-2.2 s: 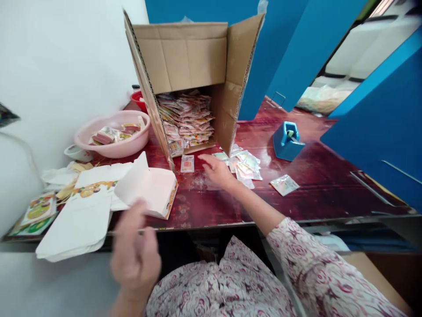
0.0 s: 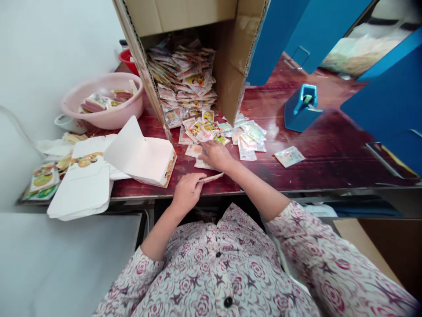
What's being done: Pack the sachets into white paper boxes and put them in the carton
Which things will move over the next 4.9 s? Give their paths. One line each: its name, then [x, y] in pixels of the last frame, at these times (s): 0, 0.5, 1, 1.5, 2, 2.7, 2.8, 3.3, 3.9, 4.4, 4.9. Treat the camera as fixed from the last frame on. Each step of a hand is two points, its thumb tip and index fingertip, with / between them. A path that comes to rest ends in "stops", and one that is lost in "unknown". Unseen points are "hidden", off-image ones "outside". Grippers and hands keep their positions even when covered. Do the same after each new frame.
small pink and white sachet: [194, 151] [203, 162] hidden hidden hidden hidden hidden hidden hidden hidden hidden
left hand: [202, 181]/[207, 179] [205, 183]/[206, 185] [202, 182]/[206, 182] [201, 180]/[206, 175] [201, 181]/[207, 176] [201, 182]/[206, 181] [201, 181]/[206, 177] [202, 181]/[207, 176] [201, 179]/[205, 175] [202, 183]/[207, 181] [201, 184]/[203, 163]
right hand: [201, 155]/[201, 147] [209, 161]/[205, 153] [206, 164]/[203, 166] [216, 126]/[209, 122] [209, 135]/[205, 136] [203, 160]/[207, 170] [209, 150]/[211, 154] [208, 127]/[198, 124] [202, 145]/[194, 139] [201, 147]/[203, 157] [204, 132]/[205, 131]

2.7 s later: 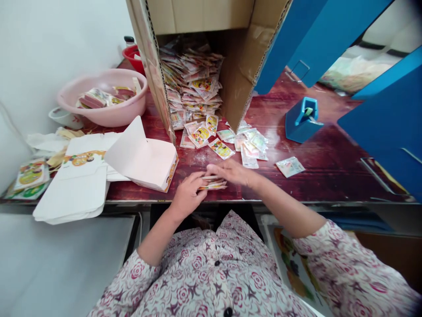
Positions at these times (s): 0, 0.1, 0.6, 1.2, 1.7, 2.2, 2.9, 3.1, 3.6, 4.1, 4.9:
stack of colorful sachets: [213, 183] [213, 181] [211, 183] [211, 182] [212, 184] [211, 183] [210, 183] [209, 181] [211, 183] [203, 181] [211, 184]
left hand: [203, 188]/[208, 188] [203, 187]/[209, 184] [204, 187]/[210, 183] [203, 185]/[207, 181] [204, 189]/[209, 188] [203, 190]/[206, 169] [205, 188]/[206, 183] [205, 187]/[205, 185] [205, 189]/[209, 179] [208, 189]/[205, 166] [208, 190]/[207, 178]
right hand: [207, 166]/[210, 176] [212, 156]/[214, 159] [212, 132]/[201, 128] [206, 150]/[197, 143] [205, 152]/[206, 162] [207, 136]/[207, 135] [206, 139]/[201, 135] [209, 168]/[202, 170] [213, 172]/[204, 171] [206, 171]/[201, 175] [258, 145]/[254, 142]

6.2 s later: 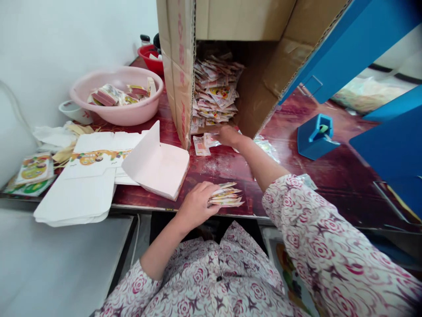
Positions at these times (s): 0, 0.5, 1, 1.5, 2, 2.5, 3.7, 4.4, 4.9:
left hand: [217, 203]/[223, 189] [218, 203]/[223, 190] [219, 203]/[223, 189] [218, 201]/[219, 189] [219, 201]/[210, 168] [215, 201]/[216, 185] stops
right hand: [213, 138]/[207, 137] [215, 144]/[216, 143] [203, 144]/[192, 145] [215, 171]/[209, 166] [229, 177]/[218, 168] [223, 170]/[215, 167] [268, 157]/[258, 153] [212, 97]/[217, 87] [214, 130]/[212, 134]

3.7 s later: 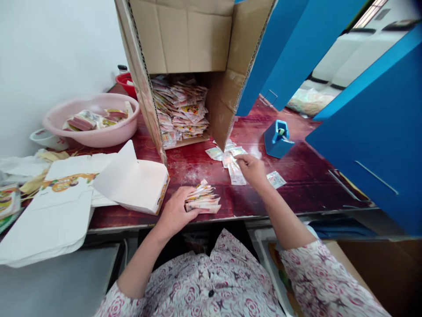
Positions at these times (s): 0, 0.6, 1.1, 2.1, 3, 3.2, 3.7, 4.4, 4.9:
white paper box with orange print: [137, 183] [137, 183] [137, 183] [137, 183] [137, 183] [144, 185] [150, 189] [140, 183] [139, 180]
stack of colorful sachets: [203, 199] [205, 199] [203, 199] [202, 196] [196, 184] [181, 174] [143, 183] [146, 187] [146, 187]
left hand: [199, 207]/[197, 191] [196, 209]/[198, 192] [197, 209]/[198, 192] [198, 207]/[194, 185] [134, 209]/[98, 197] [126, 187]/[107, 167] [121, 192]/[117, 173] [111, 192]/[83, 175] [198, 202]/[198, 190]
right hand: [238, 160]/[231, 158] [185, 114]/[189, 105] [188, 143]/[188, 146] [186, 165]/[180, 167] [197, 199]/[192, 180] [173, 192]/[167, 170] [143, 191]/[146, 171] [157, 158]/[146, 159] [187, 124]/[182, 116]

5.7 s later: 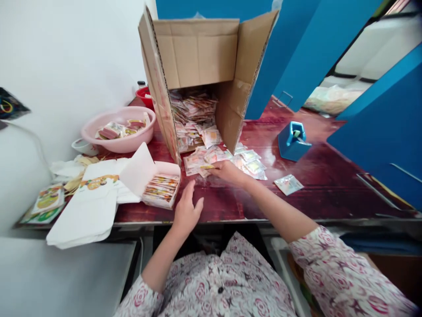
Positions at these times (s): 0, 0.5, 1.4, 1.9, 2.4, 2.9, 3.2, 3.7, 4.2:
stack of colorful sachets: [208, 167] [208, 201] [207, 201] [209, 205] stops
left hand: [200, 198]/[195, 181] [201, 204]/[204, 206] [202, 203]/[205, 199] [204, 206]/[206, 207] [202, 208]/[207, 196] [203, 206]/[207, 206] [205, 209]/[206, 195] [205, 210]/[208, 205] [205, 211]/[206, 204]

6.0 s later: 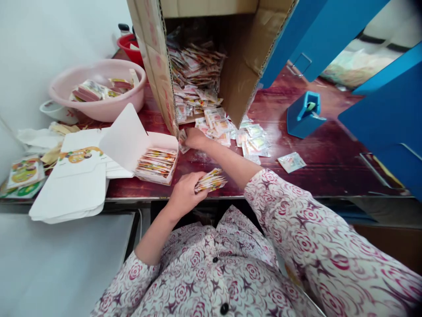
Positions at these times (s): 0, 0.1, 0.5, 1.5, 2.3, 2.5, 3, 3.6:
stack of colorful sachets: [210, 181] [211, 181] [211, 177] [210, 177] [205, 174] [208, 176] stops
left hand: [205, 189]/[207, 176] [205, 188]/[206, 175] [206, 185]/[208, 178] [205, 183]/[206, 169] [204, 181]/[191, 155] [205, 183]/[199, 157] stops

